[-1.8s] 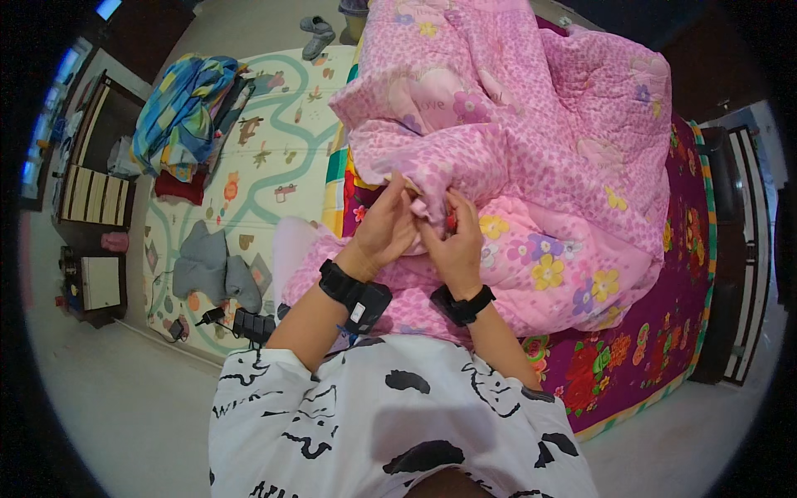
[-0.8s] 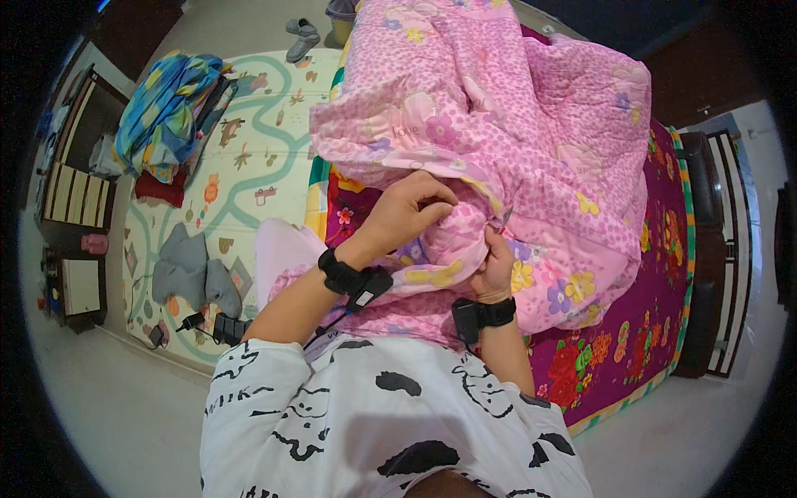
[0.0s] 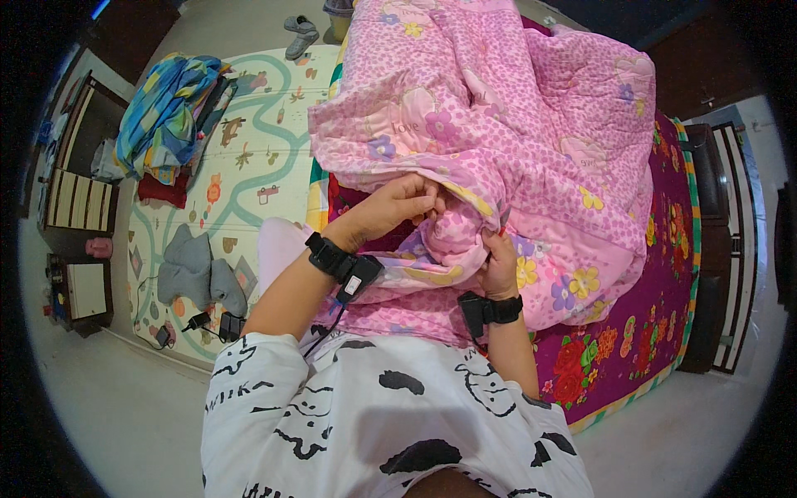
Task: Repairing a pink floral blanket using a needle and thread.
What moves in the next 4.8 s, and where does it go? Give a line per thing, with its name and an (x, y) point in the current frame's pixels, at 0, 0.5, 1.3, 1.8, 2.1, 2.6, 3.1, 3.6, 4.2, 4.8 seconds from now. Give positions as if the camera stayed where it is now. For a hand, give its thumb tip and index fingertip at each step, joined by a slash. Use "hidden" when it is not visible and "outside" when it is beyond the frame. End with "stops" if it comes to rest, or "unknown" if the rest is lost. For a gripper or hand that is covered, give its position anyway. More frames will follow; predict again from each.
pink floral blanket: (496, 164) (493, 171) (504, 164) (508, 164) (509, 163) (508, 165) (506, 167) (503, 166) (496, 142) (496, 142)
red-handled thread snips: (503, 227) (443, 255) (512, 221) (516, 225) (521, 226) (518, 227) (532, 246) (487, 212) (438, 207) (433, 207)
left hand: (437, 201)/(433, 207) (385, 195)/(405, 201) (461, 152)/(464, 146) (463, 225)/(461, 209) (469, 226)/(465, 215) (464, 224)/(462, 217) (467, 225)/(466, 225) (447, 208)/(449, 211) (415, 205)/(412, 203) (405, 201)/(403, 200)
right hand: (484, 230)/(473, 218) (418, 260)/(425, 217) (500, 219)/(492, 212) (508, 221)/(503, 216) (508, 225)/(503, 222) (507, 228)/(502, 227) (540, 242)/(515, 228) (485, 222)/(486, 207) (445, 221)/(456, 212) (437, 217)/(450, 211)

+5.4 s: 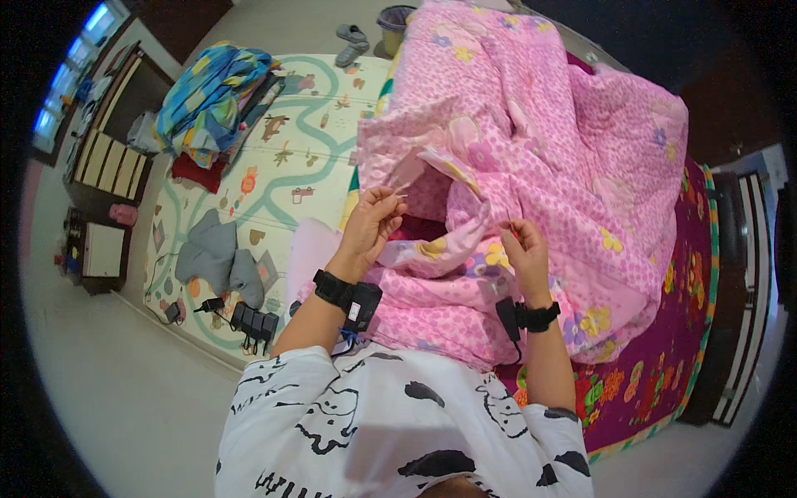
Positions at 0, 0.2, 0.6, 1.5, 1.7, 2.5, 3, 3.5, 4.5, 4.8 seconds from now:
pink floral blanket: (523, 187) (523, 187) (523, 187) (523, 187) (523, 187) (523, 187) (523, 187) (502, 79) (528, 223) (524, 218)
red-handled thread snips: (512, 228) (509, 225) (525, 191) (471, 68) (463, 45) (454, 63) (457, 58) (467, 51) (533, 335) (563, 329)
short thread scrap: (403, 197) (363, 195) hidden hidden hidden hidden hidden hidden hidden hidden
left hand: (390, 195)/(388, 193) (348, 187)/(346, 183) (294, 166)/(295, 167) (319, 59)/(318, 61) (330, 52)/(330, 53) outside (391, 47)/(394, 46) (401, 192)/(407, 165) (390, 226)/(381, 219) (361, 221)/(376, 213)
right hand: (502, 233)/(503, 229) (499, 231)/(499, 225) (512, 196)/(512, 198) (467, 70)/(471, 74) (459, 47)/(463, 47) (452, 66)/(456, 59) (454, 58)/(457, 55) (464, 50)/(462, 54) (529, 345)/(549, 320) (552, 334)/(580, 315)

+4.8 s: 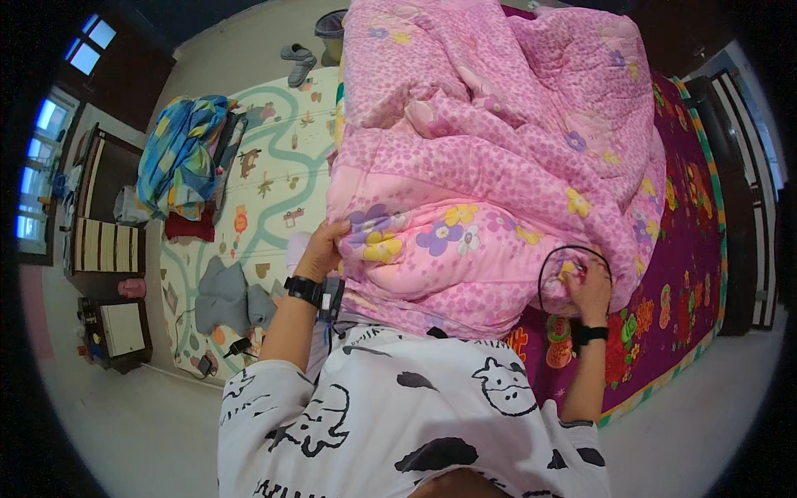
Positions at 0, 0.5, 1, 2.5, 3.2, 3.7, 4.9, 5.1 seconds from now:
pink floral blanket: (492, 168) (494, 173) (498, 183) (493, 195) (489, 194) (490, 200) (496, 208) (495, 209)
red-handled thread snips: (577, 270) hidden hidden (434, 246) (432, 248) (428, 256) (481, 263) (487, 264)
left hand: (346, 222)/(358, 211) (296, 205)/(315, 187) (369, 288)/(376, 282) (383, 237)/(390, 240) (384, 246)/(385, 250) (378, 247)/(383, 249) (362, 249)/(368, 247) (364, 250)/(375, 249)
right hand: (567, 278)/(589, 251) (575, 287)/(582, 280) (683, 276)/(689, 273) (436, 261)/(434, 256) (434, 256)/(436, 251) (438, 264)/(440, 258) (517, 253)/(506, 257) (491, 270)/(493, 272)

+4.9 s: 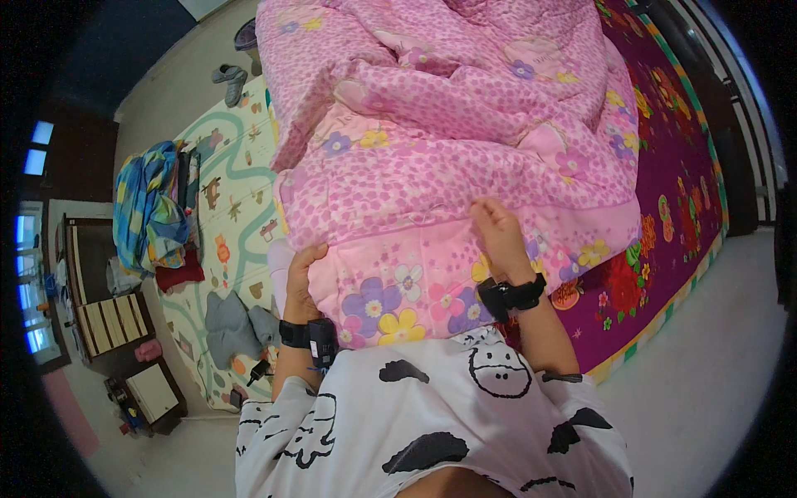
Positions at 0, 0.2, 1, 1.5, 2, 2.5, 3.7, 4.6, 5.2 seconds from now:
pink floral blanket: (451, 162) (449, 164) (455, 159) (446, 146) (453, 145) stops
red-handled thread snips: (447, 225) (455, 224) (482, 214) (498, 208) (452, 201) (451, 198) hidden (501, 192) (599, 213)
left hand: (321, 247)/(327, 243) (322, 248)/(333, 243) (322, 249)/(329, 244) (245, 214)/(240, 201) (444, 267)/(451, 238) (441, 270)/(448, 242) (444, 258)/(454, 235) (435, 246)/(445, 230) (453, 243)/(469, 223)
right hand: (482, 205)/(472, 211) (460, 230)/(464, 231) (498, 195)/(487, 200) (500, 212)/(491, 212) (453, 209)/(460, 209) (452, 206)/(463, 205) (553, 207)/(552, 199) (500, 203)/(503, 196) (610, 228)/(613, 218)

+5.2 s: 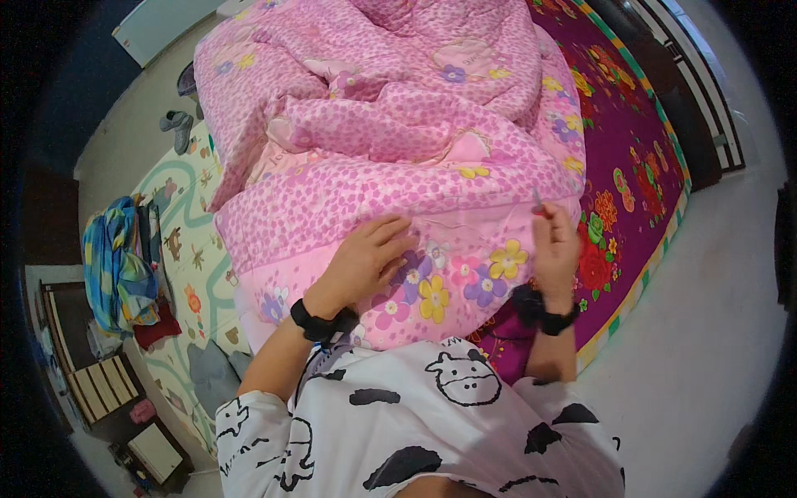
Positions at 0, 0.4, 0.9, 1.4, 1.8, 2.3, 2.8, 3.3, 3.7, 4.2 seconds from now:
red-handled thread snips: (540, 205) (502, 211) (460, 217) (457, 215) (457, 207) (459, 208) (464, 223) (462, 215) (539, 199) hidden
left hand: (398, 264)/(410, 242) (422, 253)/(440, 227) (363, 264)/(357, 262) (177, 272)/(181, 265) (385, 269)/(393, 252) (396, 264)/(403, 251) (395, 264)/(402, 251) (394, 263)/(402, 251) (395, 263)/(403, 250) (373, 296)/(357, 253)
right hand: (555, 219)/(557, 208) (571, 222)/(569, 207) (459, 228)/(467, 223) (458, 225)/(465, 223) (455, 219)/(466, 210) (457, 222)/(467, 207) (462, 236)/(472, 221) (460, 226)/(470, 214) (532, 203)/(532, 192) (659, 235)/(652, 231)

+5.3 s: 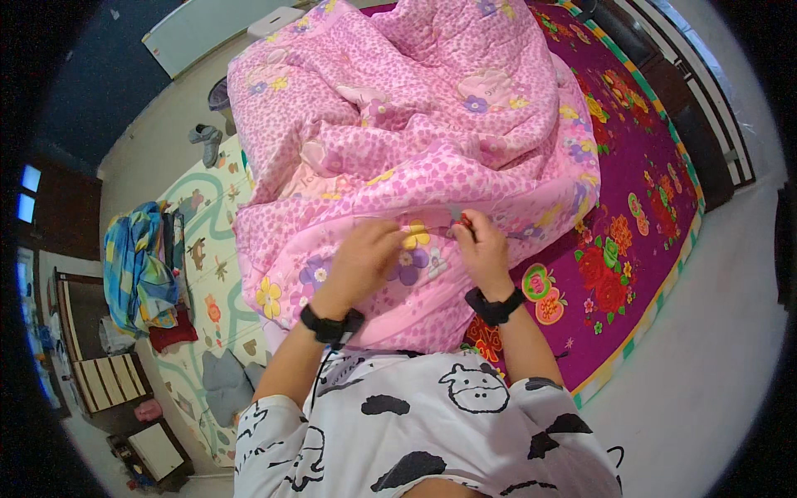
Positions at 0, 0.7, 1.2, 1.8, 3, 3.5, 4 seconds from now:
red-handled thread snips: (462, 219) (448, 208) (417, 227) (411, 213) (427, 244) (418, 232) (416, 227)
white sewing thread: hidden hidden hidden hidden (403, 223) (385, 230) (384, 228)
left hand: (389, 253)/(399, 233) (405, 265)/(407, 243) (411, 272)/(414, 241) (409, 274)/(411, 244) (397, 233)/(397, 226) (371, 247)/(372, 241) (367, 249)/(366, 244)
right hand: (458, 229)/(464, 219) (447, 217)/(454, 207) (420, 237)/(425, 228) (409, 221)/(416, 213) (433, 232)/(415, 242) (428, 220)/(410, 241) (426, 216)/(411, 236)

